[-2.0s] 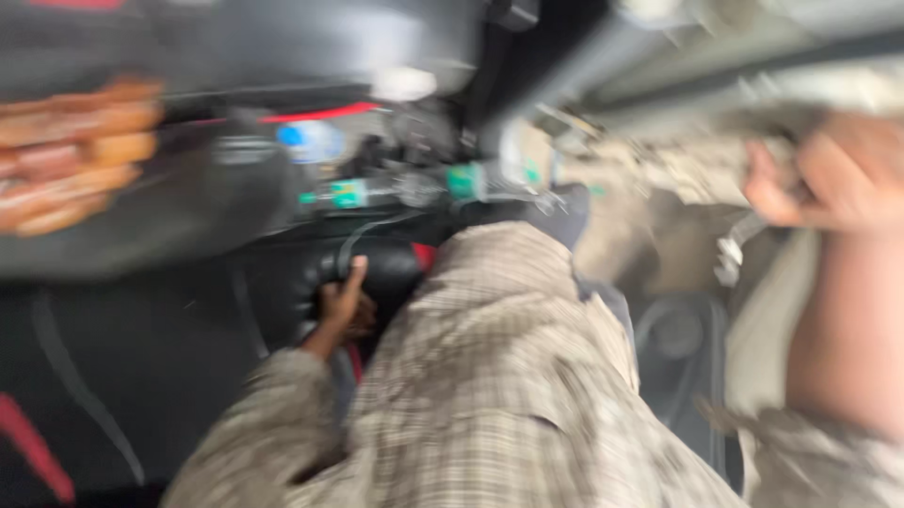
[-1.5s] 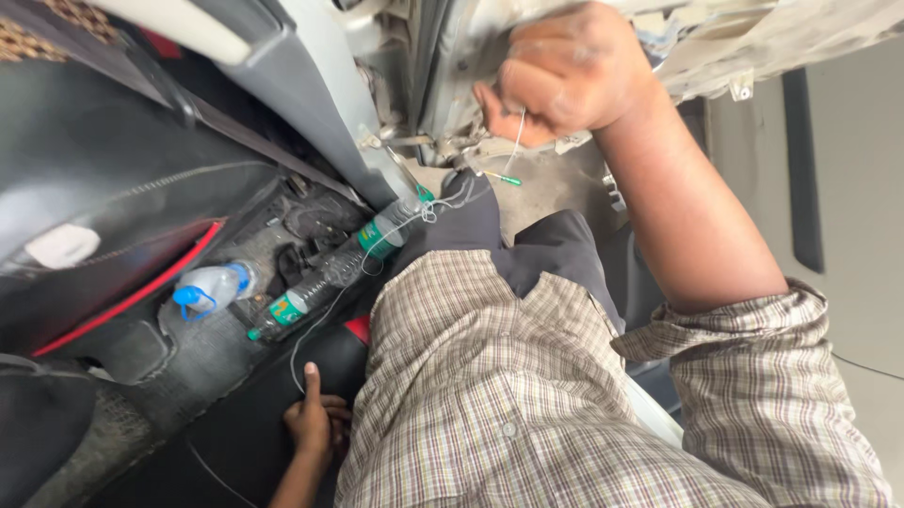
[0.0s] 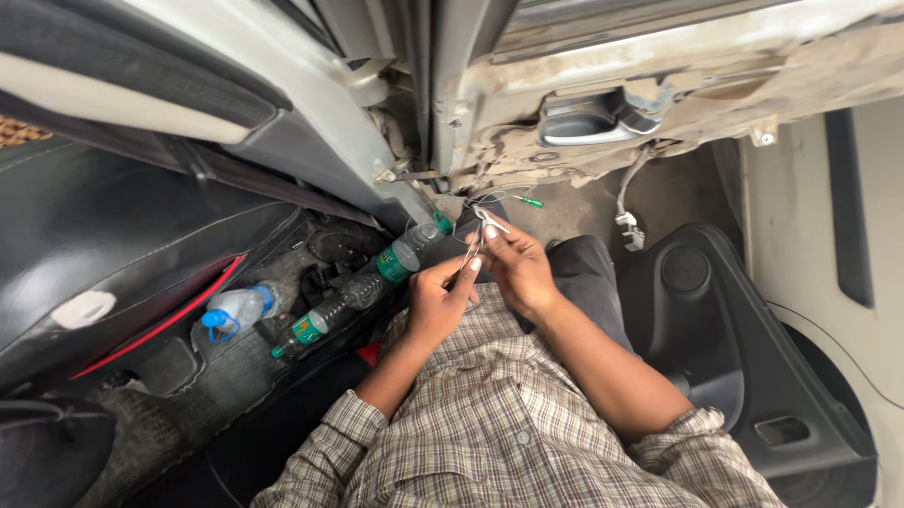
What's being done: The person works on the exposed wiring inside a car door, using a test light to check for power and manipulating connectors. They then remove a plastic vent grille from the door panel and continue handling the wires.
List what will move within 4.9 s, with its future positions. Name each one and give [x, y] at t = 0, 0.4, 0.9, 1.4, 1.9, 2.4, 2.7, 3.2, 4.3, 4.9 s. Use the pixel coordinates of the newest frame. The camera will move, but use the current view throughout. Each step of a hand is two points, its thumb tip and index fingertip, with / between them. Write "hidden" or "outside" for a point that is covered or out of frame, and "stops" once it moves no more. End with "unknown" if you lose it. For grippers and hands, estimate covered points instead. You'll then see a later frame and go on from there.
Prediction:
test light with wire and clip: [477, 237] [460, 228] [391, 247] [385, 246] [392, 225] [388, 218] [387, 217] [389, 206] [559, 313] [724, 257]
left hand: [476, 264]/[481, 258] [445, 257]/[450, 257] [370, 270]/[382, 276] [387, 259]/[394, 266] [401, 215]/[401, 215] [395, 206]/[403, 211] [395, 207]/[400, 208] [393, 193]/[397, 194] [578, 295]/[589, 287] [592, 221]/[567, 229]
right hand: [494, 228]/[475, 218] [479, 225]/[451, 225] [394, 206]/[399, 216] [390, 210]/[389, 217] [392, 199]/[386, 204] [382, 190]/[377, 199] [383, 190]/[382, 197] [383, 175]/[383, 190] [525, 326]/[530, 297] [722, 248]/[697, 244]

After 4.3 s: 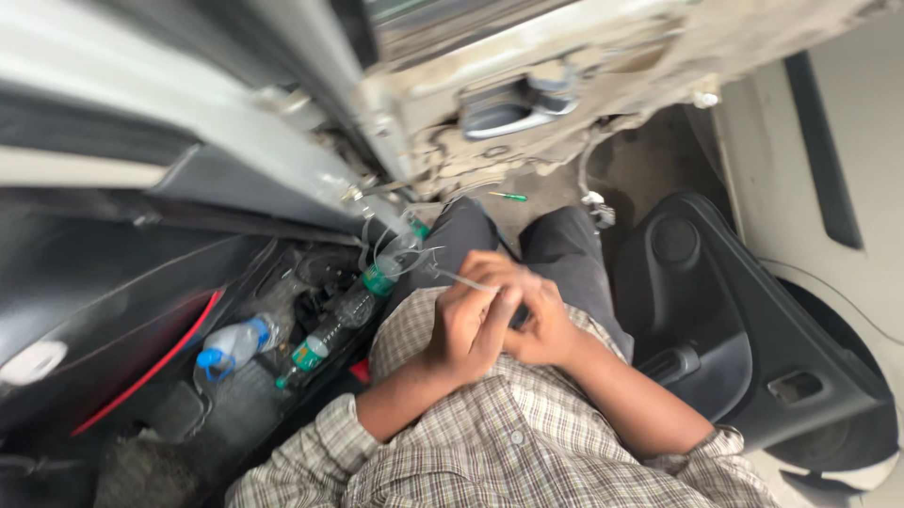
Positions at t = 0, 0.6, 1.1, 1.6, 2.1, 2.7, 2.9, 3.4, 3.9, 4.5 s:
test light with wire and clip: [508, 305] [687, 210] [630, 211] [613, 209] [608, 207] [606, 197] [609, 191] [609, 192] [596, 187] [595, 191]
black switch on wiring connector: [599, 212] [599, 212] [542, 200] [541, 203] [545, 203] [553, 205] [556, 203] [555, 207] [550, 224] [558, 221]
left hand: [516, 286]/[529, 275] [549, 194]/[527, 206] [554, 204]/[541, 183] [552, 209]/[547, 180] [550, 210]/[552, 182] [558, 212]/[557, 189] [557, 214]/[558, 186] [553, 215]/[555, 187] [557, 232]/[549, 203] [437, 220]/[429, 213]
right hand: [482, 321]/[483, 291] [682, 200]/[657, 200] [614, 201]/[593, 194] [589, 196]/[577, 193] [586, 194]/[575, 196] [570, 195]/[569, 199] [572, 192]/[574, 197] [571, 192]/[575, 197] [563, 200]/[569, 203] [564, 205]/[573, 210]

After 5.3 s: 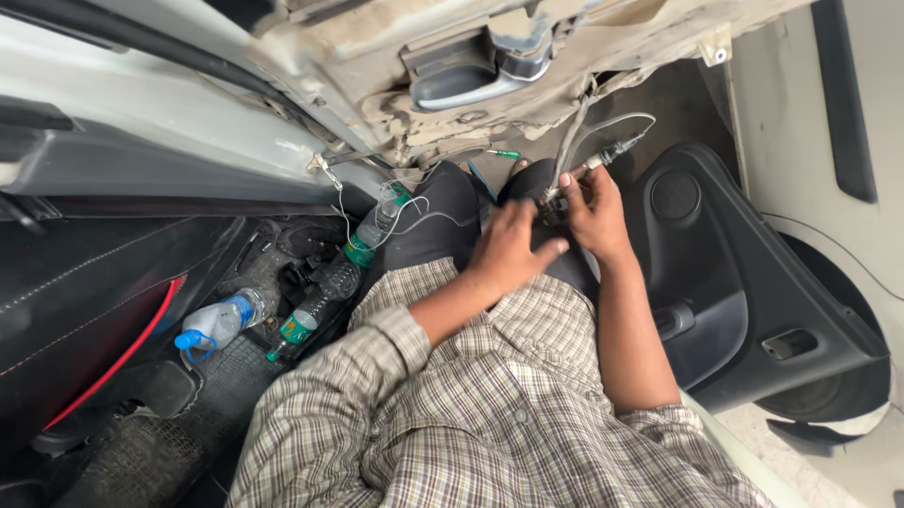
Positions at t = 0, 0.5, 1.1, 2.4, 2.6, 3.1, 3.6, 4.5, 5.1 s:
test light with wire and clip: [602, 158] [598, 158] [593, 159] [598, 159] [602, 156] [592, 161] [587, 158] stops
left hand: [561, 243]/[536, 215] [553, 223]/[537, 185] [551, 225]/[539, 180] [549, 223]/[537, 179] [551, 220]/[535, 179] [551, 223]/[533, 179] [550, 225]/[533, 187] stops
right hand: [564, 180]/[570, 182] [558, 178]/[560, 182] [554, 179]/[557, 180] [556, 177]/[558, 179] [564, 174]/[563, 179] [551, 178]/[557, 183] [548, 181]/[559, 185] [548, 183]/[558, 188] [545, 186]/[555, 194]

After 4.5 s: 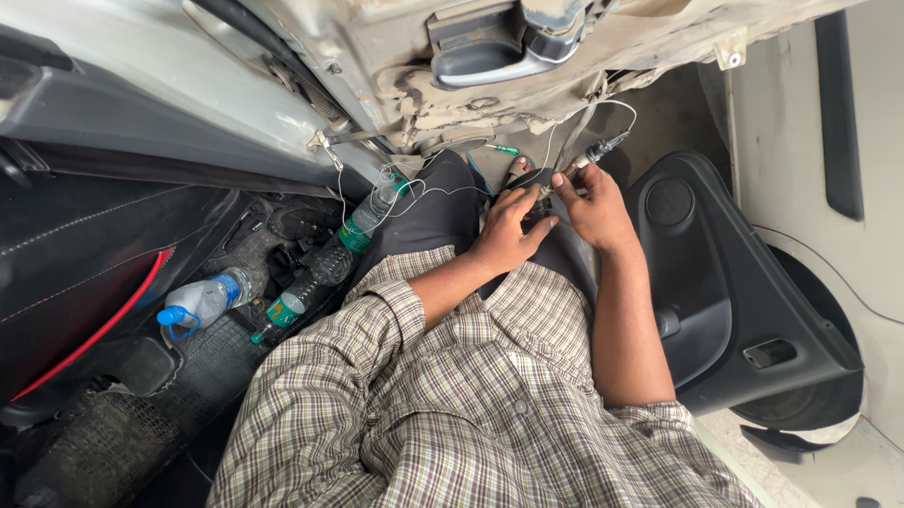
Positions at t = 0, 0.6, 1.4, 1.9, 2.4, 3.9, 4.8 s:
test light with wire and clip: [593, 154] [590, 151] [600, 154] [582, 195] [612, 189] [606, 153] [602, 151]
right hand: [554, 179]/[563, 184] [550, 182]/[559, 191] [552, 177]/[559, 176] [563, 202]/[559, 190] [585, 172]/[595, 170] [581, 144]/[605, 147] [575, 145]/[601, 145]

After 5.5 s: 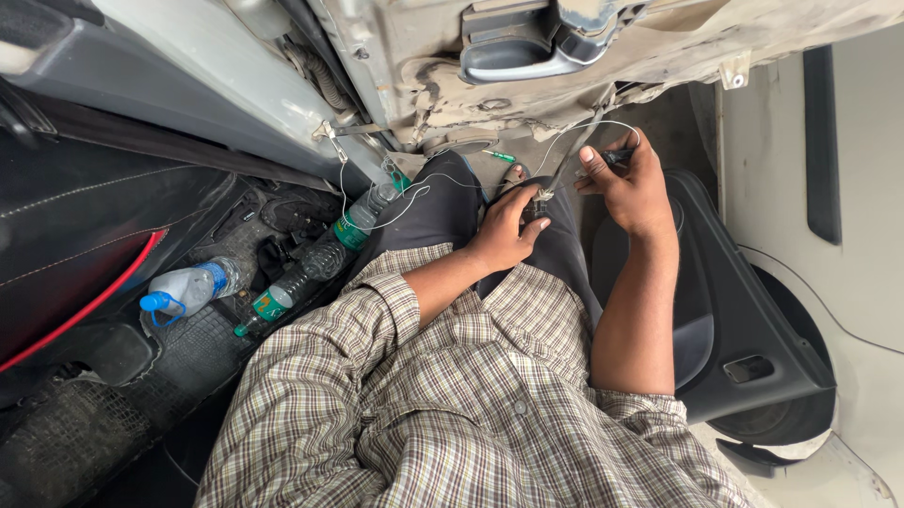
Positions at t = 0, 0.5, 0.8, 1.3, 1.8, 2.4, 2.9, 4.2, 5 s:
test light with wire and clip: [610, 159] [610, 159] [610, 160] [611, 161] [611, 160] [611, 160] [610, 161] [638, 168] [614, 173]
right hand: [584, 150]/[609, 156] [584, 153]/[609, 156] [587, 157]/[608, 156] [587, 158]/[606, 157] [587, 157]/[606, 157] [587, 158]/[607, 156] [586, 157]/[606, 157] [619, 154]/[636, 163] [596, 162]/[619, 170]

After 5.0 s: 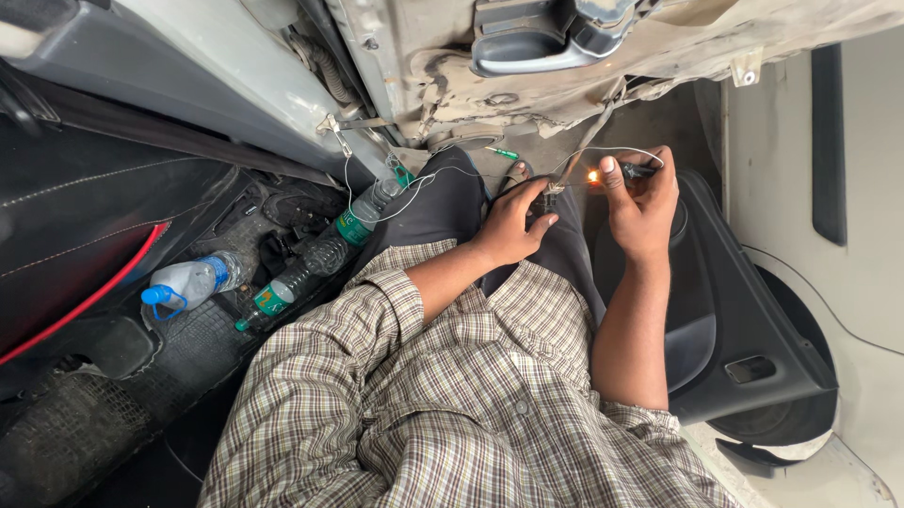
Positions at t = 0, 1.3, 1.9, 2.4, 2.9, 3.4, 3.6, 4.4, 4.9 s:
test light with wire and clip: [621, 171] [623, 169] [624, 168] [632, 171] [629, 172] [622, 164] [617, 155] [618, 150] [629, 159]
right hand: [603, 160]/[626, 168] [604, 156]/[625, 169] [603, 156]/[625, 167] [614, 155]/[634, 169] [611, 155]/[632, 168] [599, 152]/[621, 164] [594, 146]/[618, 155] [599, 146]/[610, 147] [626, 142]/[620, 149]

